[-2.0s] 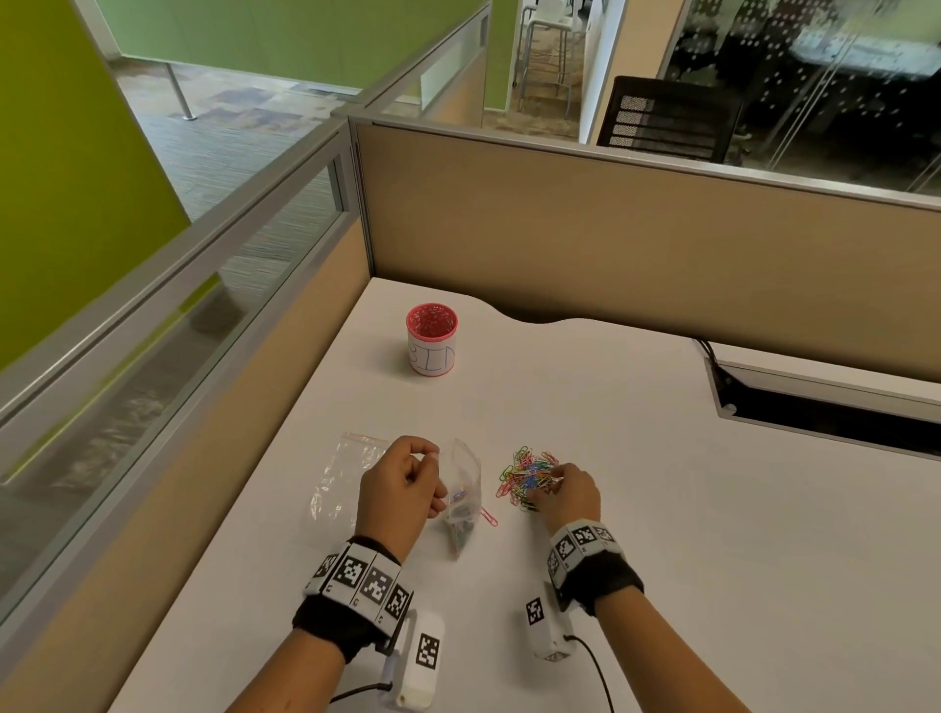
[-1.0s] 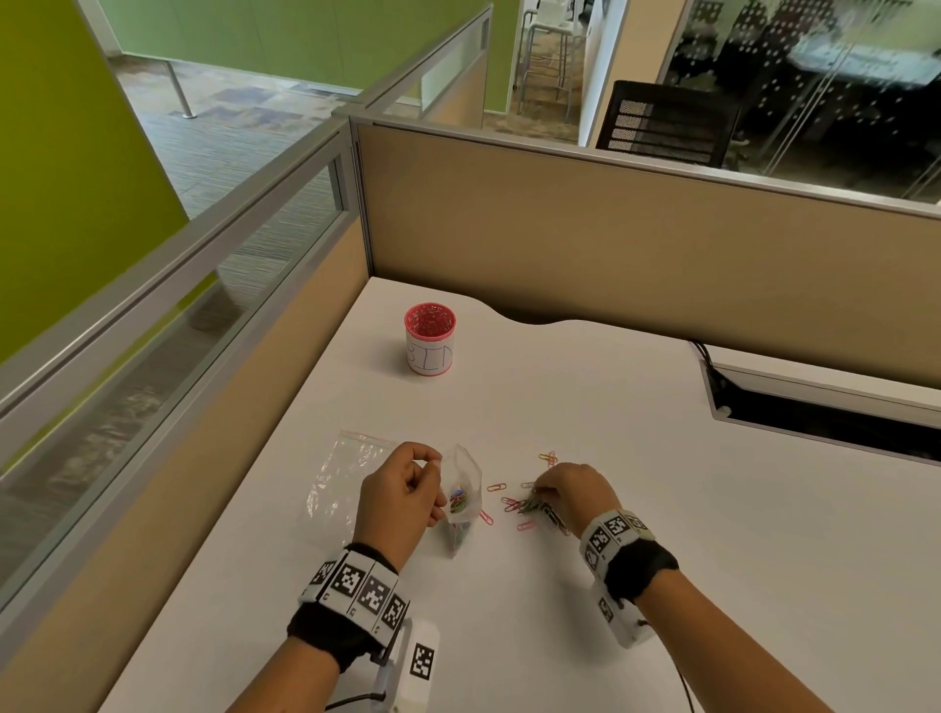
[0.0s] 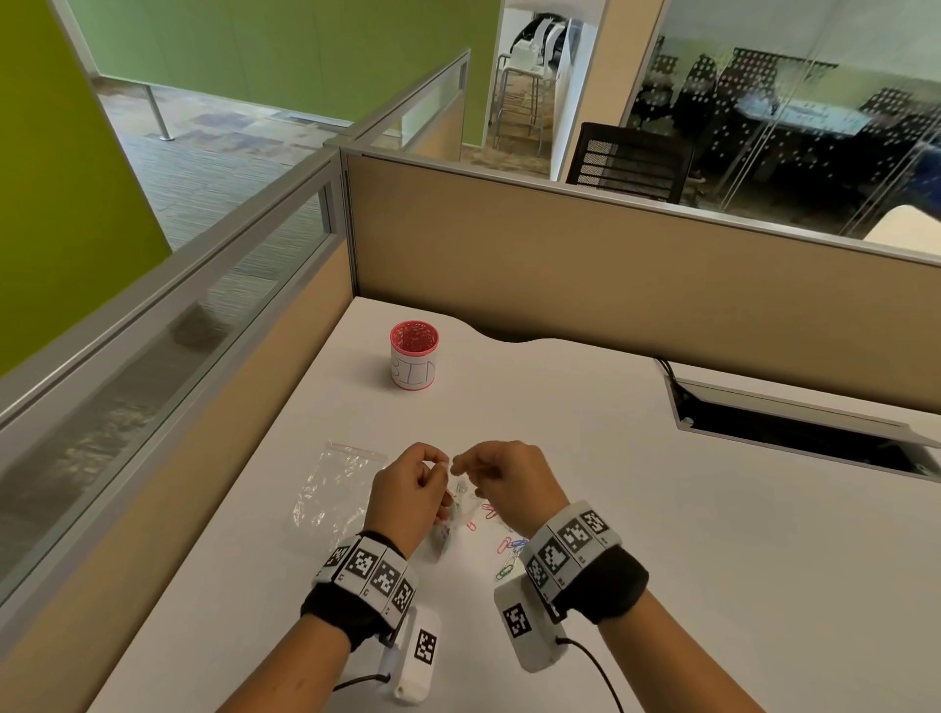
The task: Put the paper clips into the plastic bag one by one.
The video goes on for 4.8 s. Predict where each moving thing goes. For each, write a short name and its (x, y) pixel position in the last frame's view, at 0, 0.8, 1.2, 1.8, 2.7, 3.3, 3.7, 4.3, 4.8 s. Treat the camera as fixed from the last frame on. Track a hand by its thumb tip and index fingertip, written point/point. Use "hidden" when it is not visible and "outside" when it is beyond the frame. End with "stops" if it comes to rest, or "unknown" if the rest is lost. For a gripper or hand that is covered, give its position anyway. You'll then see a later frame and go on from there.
bunch of colored paper clips: (504, 538) (511, 492) (515, 505) (511, 517) (520, 511) (510, 499) (498, 501) (502, 509) (510, 515)
left hand: (439, 467)/(448, 466) (422, 472)/(432, 471) (430, 474)/(439, 473) (442, 467)/(453, 467) (418, 465)/(426, 464) (422, 480)/(432, 478) (426, 484)/(436, 480) (425, 479)/(434, 479) (438, 472)/(448, 472)
right hand: (481, 473)/(453, 473) (510, 531)/(499, 524) (530, 490)/(525, 482) (498, 451)/(493, 438) (550, 529)/(564, 500) (539, 484)/(540, 468) (509, 509)/(509, 476) (524, 505)/(516, 496) (496, 470)/(494, 456)

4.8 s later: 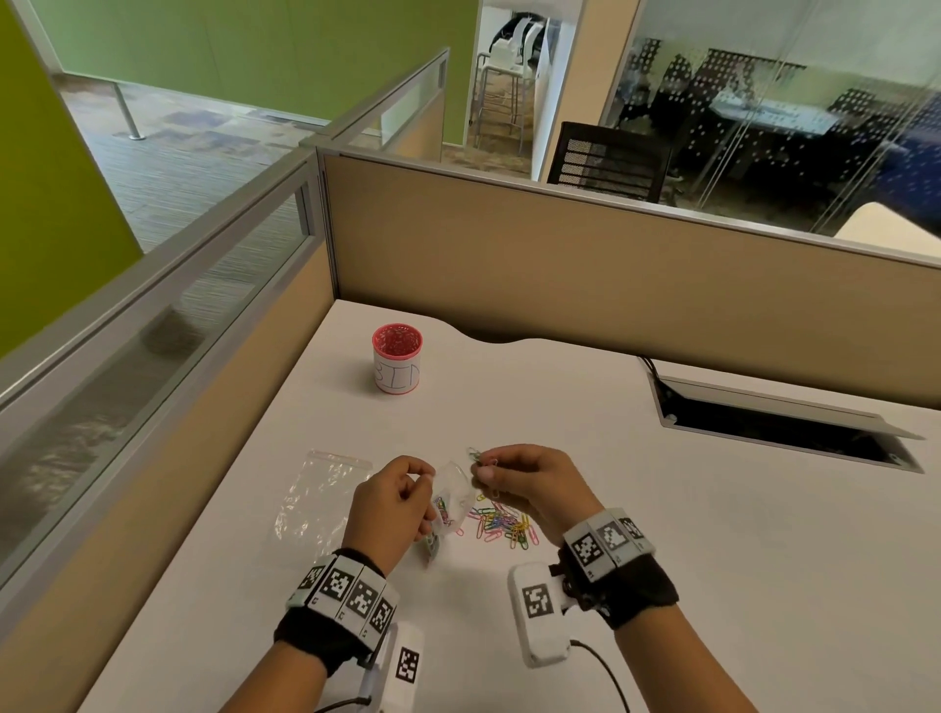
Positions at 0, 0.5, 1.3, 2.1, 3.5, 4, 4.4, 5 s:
clear zip bag with paper clips: (445, 507) (441, 509) (423, 503) (420, 504) (436, 525) (443, 510) stops
bunch of colored paper clips: (501, 522) (501, 522) (477, 511) (488, 518) (494, 534) (494, 534) (494, 534) (489, 517)
left hand: (424, 479)/(434, 479) (421, 473)/(432, 473) (392, 475)/(403, 473) (392, 484)/(403, 480) (436, 476)/(446, 478) (426, 476)/(437, 476) stops
right hand: (482, 476)/(480, 461) (473, 469)/(460, 461) (496, 513)/(494, 493) (509, 500)/(493, 488) (466, 487)/(459, 474) (497, 476)/(489, 462) (487, 569)/(540, 530) (511, 508)/(516, 498)

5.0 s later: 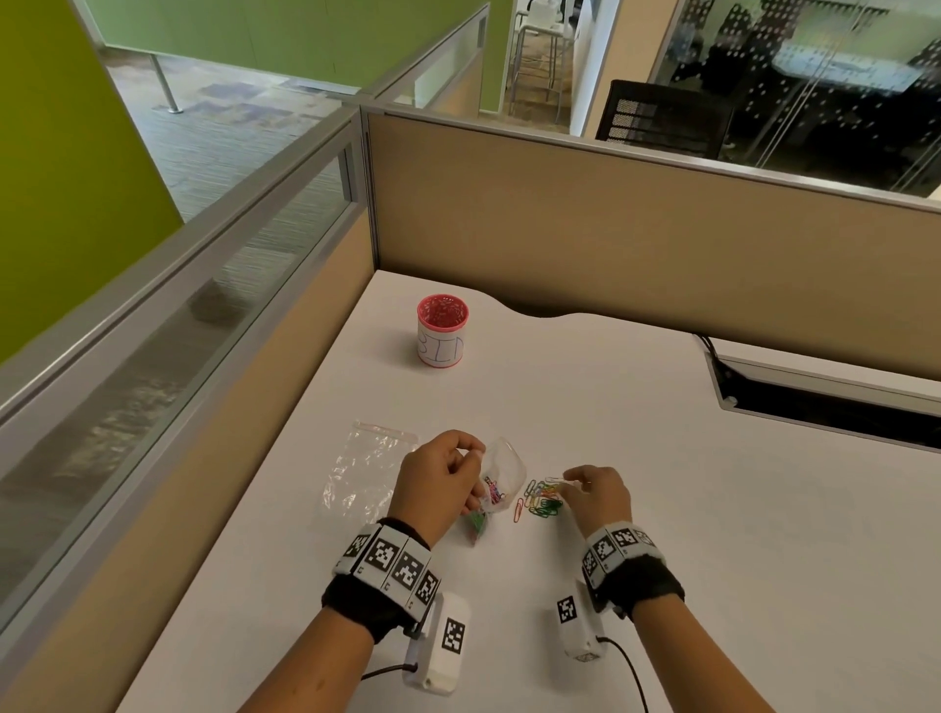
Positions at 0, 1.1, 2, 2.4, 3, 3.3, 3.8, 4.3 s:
bunch of colored paper clips: (543, 497) (544, 523) (544, 523) (544, 522) (536, 532) (552, 534) (548, 541) (548, 541)
right hand: (562, 488)/(566, 478) (583, 490)/(575, 482) (559, 462)/(552, 450) (539, 543)/(538, 505) (551, 528)/(538, 529) (561, 520)/(560, 518) (542, 438)/(546, 430) (530, 449)/(521, 444)

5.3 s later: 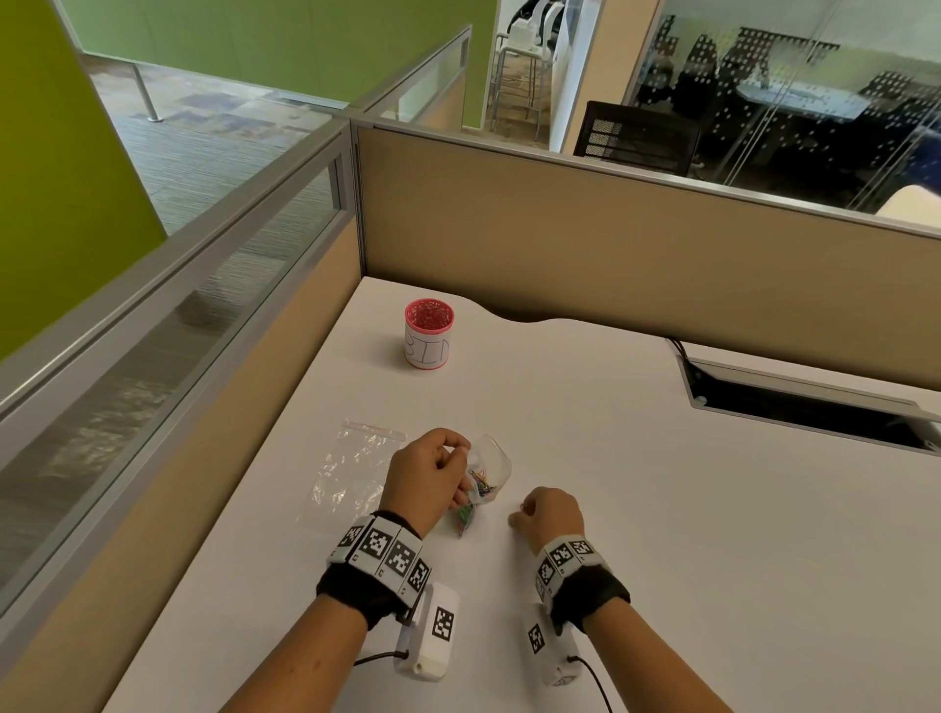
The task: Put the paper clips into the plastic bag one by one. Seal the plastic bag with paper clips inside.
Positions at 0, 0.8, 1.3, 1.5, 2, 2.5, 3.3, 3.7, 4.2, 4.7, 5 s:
clear zip bag with paper clips: (482, 478) (486, 485) (482, 486) (482, 483) (492, 485) (501, 514) (588, 574) (633, 523) (648, 482) (635, 451) (619, 448)
bunch of colored paper clips: hidden hidden hidden hidden hidden hidden (579, 578) (622, 541) (634, 513) (612, 488) (600, 487)
left hand: (459, 451)/(472, 452) (463, 457)/(474, 458) (459, 449)/(469, 452) (458, 451)/(468, 453) (469, 456)/(478, 458) (489, 455)/(501, 461) (546, 534)/(539, 532) (591, 506)/(573, 445) (657, 521)/(634, 490) (589, 455)/(591, 467) (570, 442)/(576, 453)
right hand: (517, 516)/(526, 512) (546, 459)/(549, 453) (511, 439)/(506, 430) (519, 490)/(526, 490) (541, 545)/(541, 540) (534, 462)/(518, 454) (615, 525)/(603, 517) (654, 475)/(671, 482) (738, 426)/(717, 422) (667, 451)/(625, 443) (658, 445)/(630, 440)

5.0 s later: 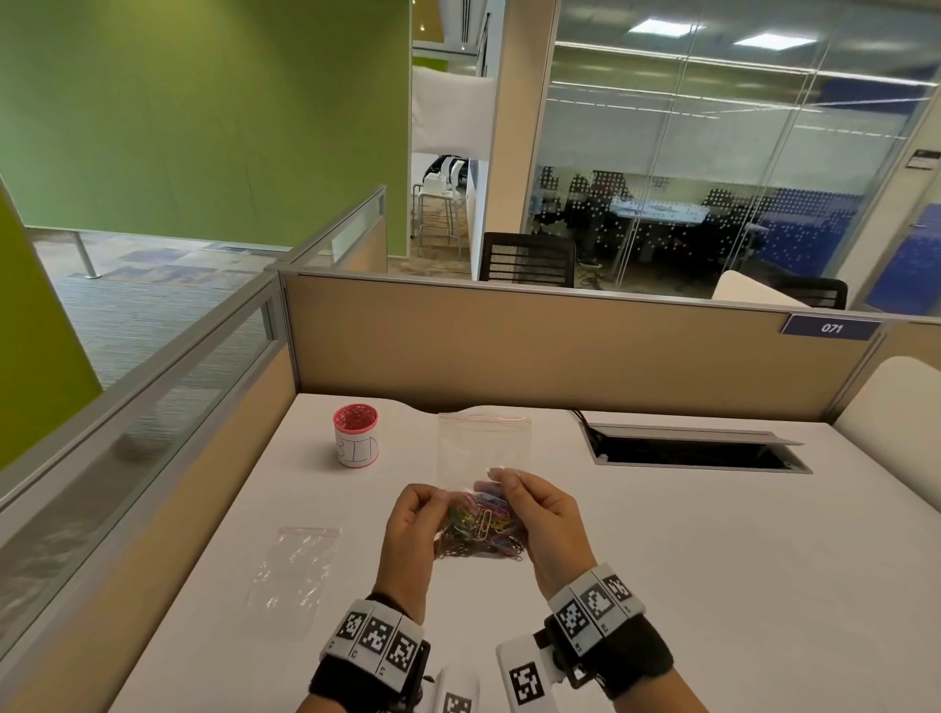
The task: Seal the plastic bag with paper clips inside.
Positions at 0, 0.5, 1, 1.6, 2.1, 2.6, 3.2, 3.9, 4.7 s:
clear zip bag with paper clips: (482, 487) (479, 510) (484, 516) (485, 525) (486, 515) (489, 523) (498, 531) (476, 540) (475, 541)
bunch of colored paper clips: (481, 525) (476, 548) (485, 554) (484, 558) (487, 549) (490, 553) (501, 562) (471, 571) (468, 564)
left hand: (448, 489)/(453, 498) (479, 503)/(474, 485) (477, 468)/(487, 474) (477, 467)/(486, 465) (450, 461)/(475, 465) (475, 466)/(486, 465) (479, 482)/(483, 477) (471, 483)/(477, 483) (475, 497)/(484, 486)
right hand: (506, 478)/(487, 479) (478, 509)/(480, 496) (497, 470)/(490, 473) (494, 469)/(488, 472) (514, 466)/(502, 466) (511, 465)/(497, 469) (500, 484)/(496, 482) (500, 493)/(497, 488) (507, 500)/(504, 495)

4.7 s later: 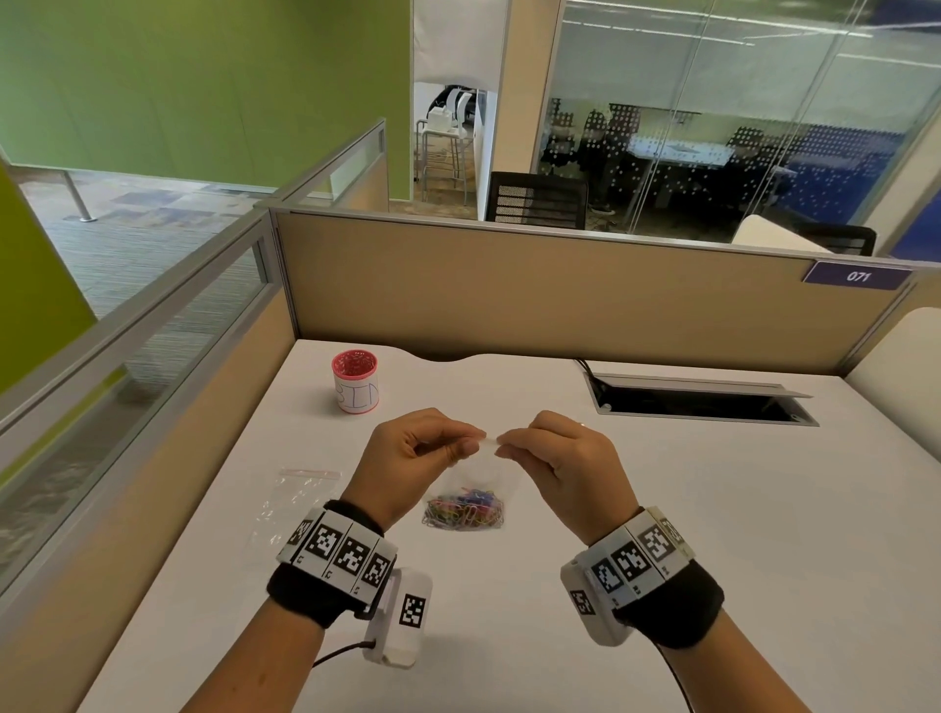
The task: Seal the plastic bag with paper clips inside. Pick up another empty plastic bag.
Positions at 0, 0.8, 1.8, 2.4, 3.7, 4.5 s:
clear zip bag with paper clips: (470, 487) (463, 490) (485, 499) (472, 476) (447, 434) (447, 438)
empty clear zip bag: (288, 507) (288, 507) (288, 507) (288, 507) (288, 507) (283, 419)
bunch of colored paper clips: (463, 509) (457, 512) (484, 528) (474, 504) (446, 444) (446, 449)
left hand: (472, 443)/(482, 431) (475, 445)/(479, 445) (462, 455)/(460, 461) (426, 434)/(425, 427) (421, 454)/(406, 442) (294, 518)/(285, 522)
right hand: (505, 446)/(502, 441) (500, 450)/(500, 444) (520, 449)/(517, 457) (511, 430)/(510, 435) (460, 453)/(478, 454) (335, 545)/(336, 532)

